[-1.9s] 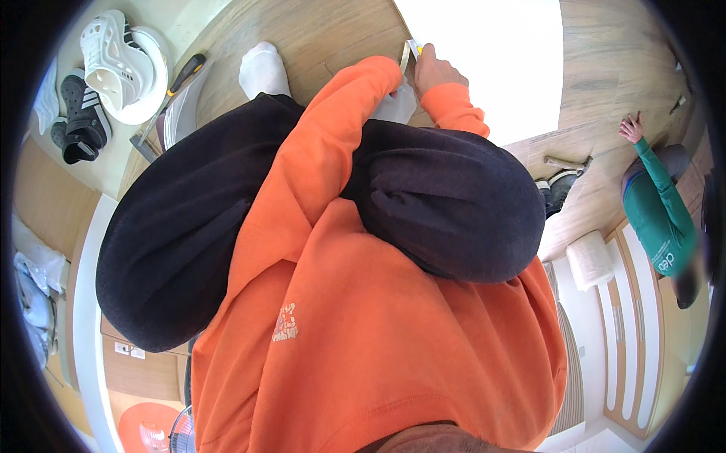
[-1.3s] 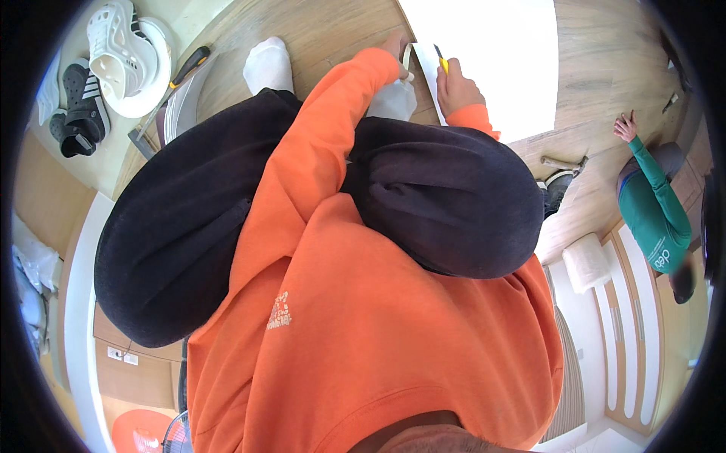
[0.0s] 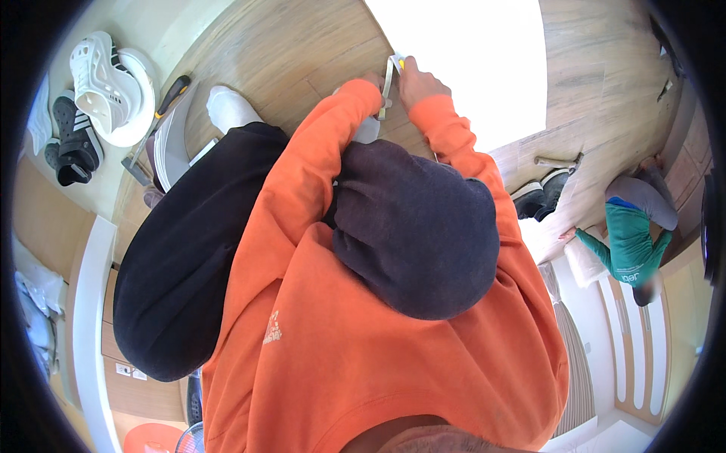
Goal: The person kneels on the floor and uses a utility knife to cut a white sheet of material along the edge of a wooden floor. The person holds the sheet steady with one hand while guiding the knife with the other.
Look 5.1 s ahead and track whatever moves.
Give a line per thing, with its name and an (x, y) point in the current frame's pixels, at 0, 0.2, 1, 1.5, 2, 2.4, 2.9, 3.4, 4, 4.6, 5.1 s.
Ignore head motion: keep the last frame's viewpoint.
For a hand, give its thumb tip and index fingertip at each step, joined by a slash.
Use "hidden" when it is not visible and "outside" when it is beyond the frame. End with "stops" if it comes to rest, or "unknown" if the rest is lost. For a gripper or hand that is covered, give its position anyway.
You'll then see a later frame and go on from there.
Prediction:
yellow utility knife: (402, 63) (404, 68) (406, 72) (407, 76) (410, 79) (431, 89) (430, 89) (410, 80) (409, 80) (411, 85) (416, 90)
thin white offcut strip: (388, 82) (387, 85) (393, 81) (395, 85) (388, 89) (395, 96) (397, 105) (392, 100) (394, 104) (393, 114) (394, 117)
left hand: (385, 105)/(375, 101) (384, 114)/(373, 105) (382, 116)/(378, 108) (382, 118)/(379, 116) (377, 123)/(373, 115) (372, 93)/(374, 75) (392, 74)/(393, 63) (386, 75)/(393, 67) (388, 80)/(389, 73) (386, 94)/(383, 83) (393, 102)/(383, 90)
right hand: (406, 74)/(410, 72) (405, 77)/(411, 76) (413, 87)/(417, 83) (410, 85)/(416, 85) (412, 92)/(418, 89) (425, 95)/(431, 96) (424, 94)/(430, 97) (410, 89)/(418, 87) (409, 88)/(416, 87) (411, 92)/(419, 93) (417, 99)/(423, 100)

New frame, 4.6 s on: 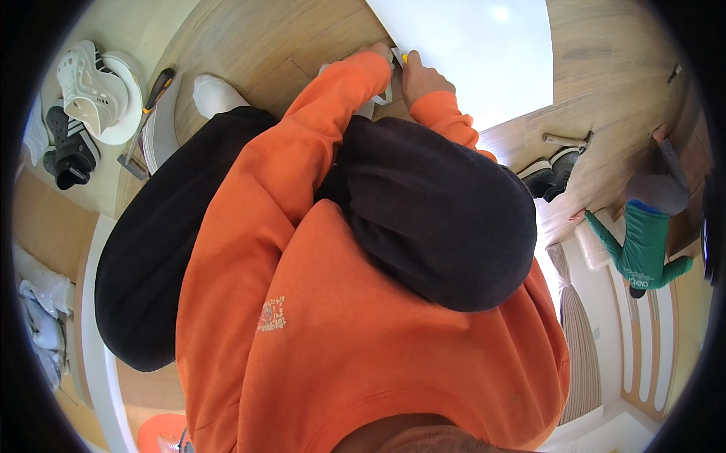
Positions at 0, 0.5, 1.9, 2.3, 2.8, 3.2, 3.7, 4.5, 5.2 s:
yellow utility knife: (405, 59) (411, 64) (413, 75) (421, 82) (419, 72) stops
thin white offcut strip: (389, 91) (392, 94) (403, 84) (403, 81) (409, 92) (410, 94) (418, 90) stops
left hand: (381, 70)/(378, 59) (389, 78)/(378, 66) (396, 108)/(392, 97) (401, 111)/(388, 96) (413, 99)/(406, 66) (408, 94)/(403, 71) (409, 91)/(409, 76) (411, 90)/(409, 76) (410, 83)/(409, 75)
right hand: (405, 66)/(414, 67) (412, 73)/(419, 74) (415, 87)/(423, 86) (419, 89)/(428, 88) (416, 78)/(426, 77) (415, 75)/(424, 71) (415, 75)/(426, 72) (415, 74)/(427, 73) (418, 78)/(428, 77)

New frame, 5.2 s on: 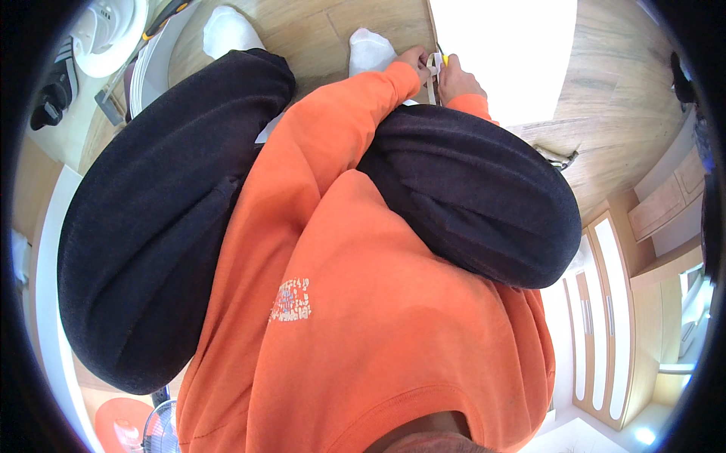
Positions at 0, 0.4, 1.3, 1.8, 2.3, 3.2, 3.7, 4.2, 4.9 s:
yellow utility knife: (445, 59) (442, 56) (444, 64) (440, 61) (444, 70) (447, 70) (473, 89) (472, 88) (475, 93)
thin white offcut strip: (431, 77) (429, 76) (429, 64) (432, 62) (433, 66) (430, 76) (411, 74) (411, 74) (420, 71)
left hand: (425, 69)/(426, 62) (423, 62)/(422, 61) (420, 68)/(419, 62) (419, 78)/(417, 67) (415, 79)/(413, 70) (399, 85)/(397, 80) (409, 46)/(409, 43) (637, 74)/(629, 63) (419, 47)/(407, 29)
right hand: (441, 65)/(450, 67) (439, 63)/(447, 66) (439, 69)/(448, 71) (437, 68)/(445, 70) (440, 77)/(447, 78) (443, 76)/(452, 76) (468, 97)/(477, 94) stops

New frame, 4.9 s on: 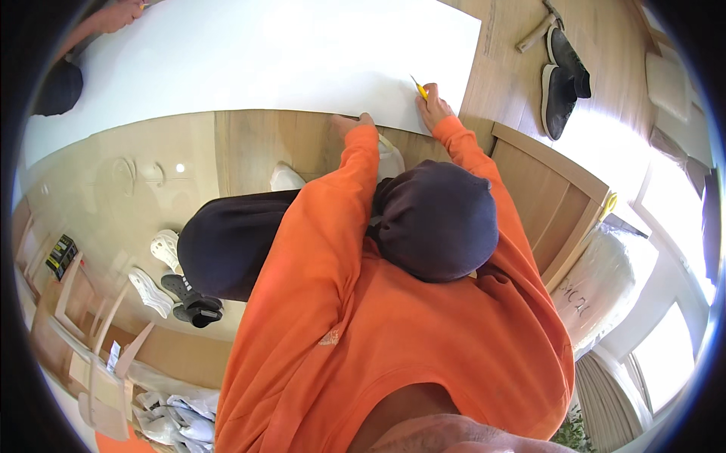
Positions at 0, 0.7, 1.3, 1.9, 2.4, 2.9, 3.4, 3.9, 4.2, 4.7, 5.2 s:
yellow utility knife: (422, 91) (391, 109) (411, 102) (429, 97) (401, 115) (384, 114) (379, 110) stops
thin white offcut strip: (376, 129) (379, 120) hidden hidden (381, 120) (379, 118) (381, 117) (386, 109) stops
left hand: (363, 115)/(345, 115) (374, 126)/(369, 118) (367, 99)/(362, 93) (384, 116)/(382, 111) (379, 124)/(374, 117) (382, 122)/(382, 114) (382, 121)/(388, 121) (393, 118)/(397, 121) (391, 115)/(398, 119) stops
right hand: (418, 98)/(425, 91) (393, 115)/(396, 107) (409, 86)/(406, 76) (421, 98)/(420, 88) (401, 120)/(405, 112) (383, 119)/(390, 110) (382, 115)/(388, 105) stops

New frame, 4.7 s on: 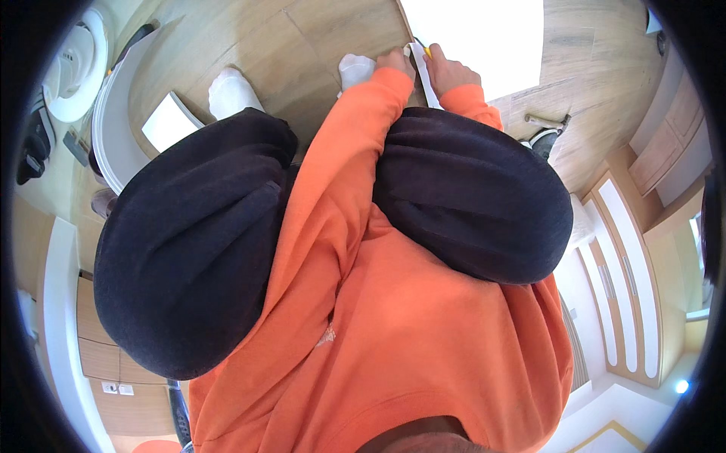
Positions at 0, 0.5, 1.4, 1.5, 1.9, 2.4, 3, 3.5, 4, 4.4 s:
left hand: (401, 54)/(400, 60) (400, 53)/(400, 63) (402, 56)/(403, 68) (401, 56)/(405, 67) (400, 54)/(399, 55) (399, 56)/(399, 65) (396, 71)/(389, 80) (388, 68)/(381, 75) (402, 74)/(391, 76) (410, 83)/(392, 75)
right hand: (425, 58)/(435, 58) (423, 53)/(433, 53) (422, 54)/(431, 54) (422, 53)/(431, 54) (420, 55)/(431, 57) (422, 60)/(429, 59) (420, 63)/(429, 63) (425, 71)/(429, 67) (430, 75)/(432, 70) (418, 70)/(424, 67)

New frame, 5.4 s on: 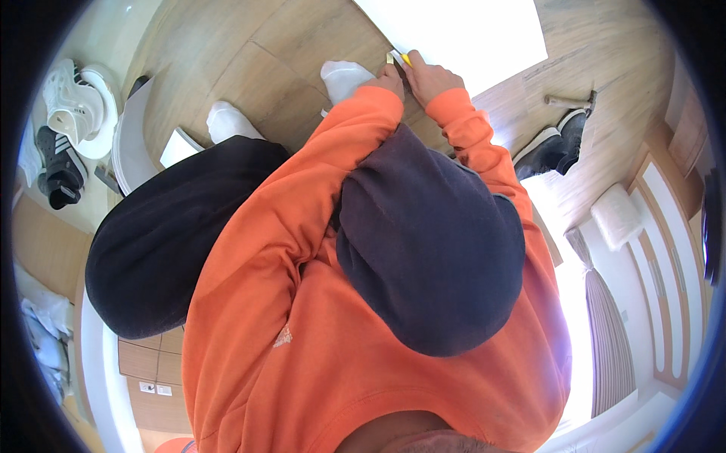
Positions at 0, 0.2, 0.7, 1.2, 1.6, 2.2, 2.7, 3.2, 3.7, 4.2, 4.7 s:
yellow utility knife: (406, 59) (406, 59) (404, 59) (405, 60) (410, 62) (409, 61) (409, 63) (405, 61) (448, 73) (440, 79) (433, 72)
thin white offcut strip: (390, 59) (390, 60) (389, 62) (391, 61) (393, 60) (394, 61) (394, 61) (395, 60) (386, 67) (394, 61) (389, 78)
left hand: (394, 82)/(382, 73) (393, 83)/(383, 81) (386, 84)/(381, 76) (390, 90)/(387, 86) (392, 92)/(389, 87) (396, 81)/(392, 79) (396, 82)/(391, 79) (397, 82)/(393, 80) (388, 81)/(376, 68) (392, 63)/(386, 54) (387, 60)/(385, 51)
right hand: (406, 66)/(416, 64) (408, 68)/(417, 65) (417, 74)/(419, 69) (409, 70)/(412, 66) (417, 76)/(420, 72) (412, 69)/(419, 66) (418, 75)/(418, 69) (414, 74)/(414, 66) (439, 77)/(445, 76) (429, 81)/(438, 77) (426, 79)/(435, 75)

